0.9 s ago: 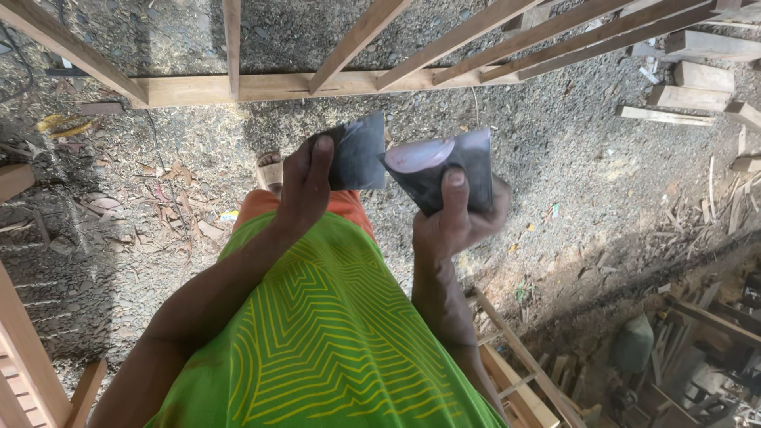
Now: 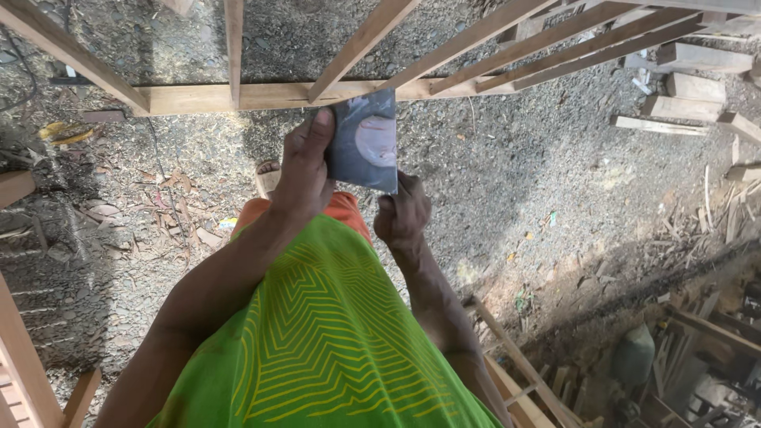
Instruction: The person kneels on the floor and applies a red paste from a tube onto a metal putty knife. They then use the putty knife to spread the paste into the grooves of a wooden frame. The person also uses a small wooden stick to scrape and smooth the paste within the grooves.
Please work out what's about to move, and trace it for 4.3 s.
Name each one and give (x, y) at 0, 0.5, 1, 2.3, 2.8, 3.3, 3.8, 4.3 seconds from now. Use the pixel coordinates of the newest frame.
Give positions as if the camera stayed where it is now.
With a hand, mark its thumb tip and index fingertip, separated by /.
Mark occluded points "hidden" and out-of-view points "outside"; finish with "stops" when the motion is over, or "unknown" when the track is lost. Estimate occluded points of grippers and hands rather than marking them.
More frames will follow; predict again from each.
metal putty scraper with round pink paste patch: (363, 141) (308, 116) (315, 142) outside outside (67, 51) (20, 113) (80, 123)
dark metal putty scraper: (397, 188) (394, 174) (361, 158) outside outside (92, 95) (112, 165) (349, 189)
left hand: (319, 116)/(352, 113) (259, 108)/(293, 101) (283, 155)/(300, 140) outside outside outside/(47, 26) outside/(5, 80) outside/(61, 103)
right hand: (392, 200)/(394, 175) (423, 178)/(413, 173) (368, 151)/(372, 139) outside (228, 8)/outside (103, 118)/(115, 74) (109, 191)/(117, 164) (354, 197)/(359, 187)

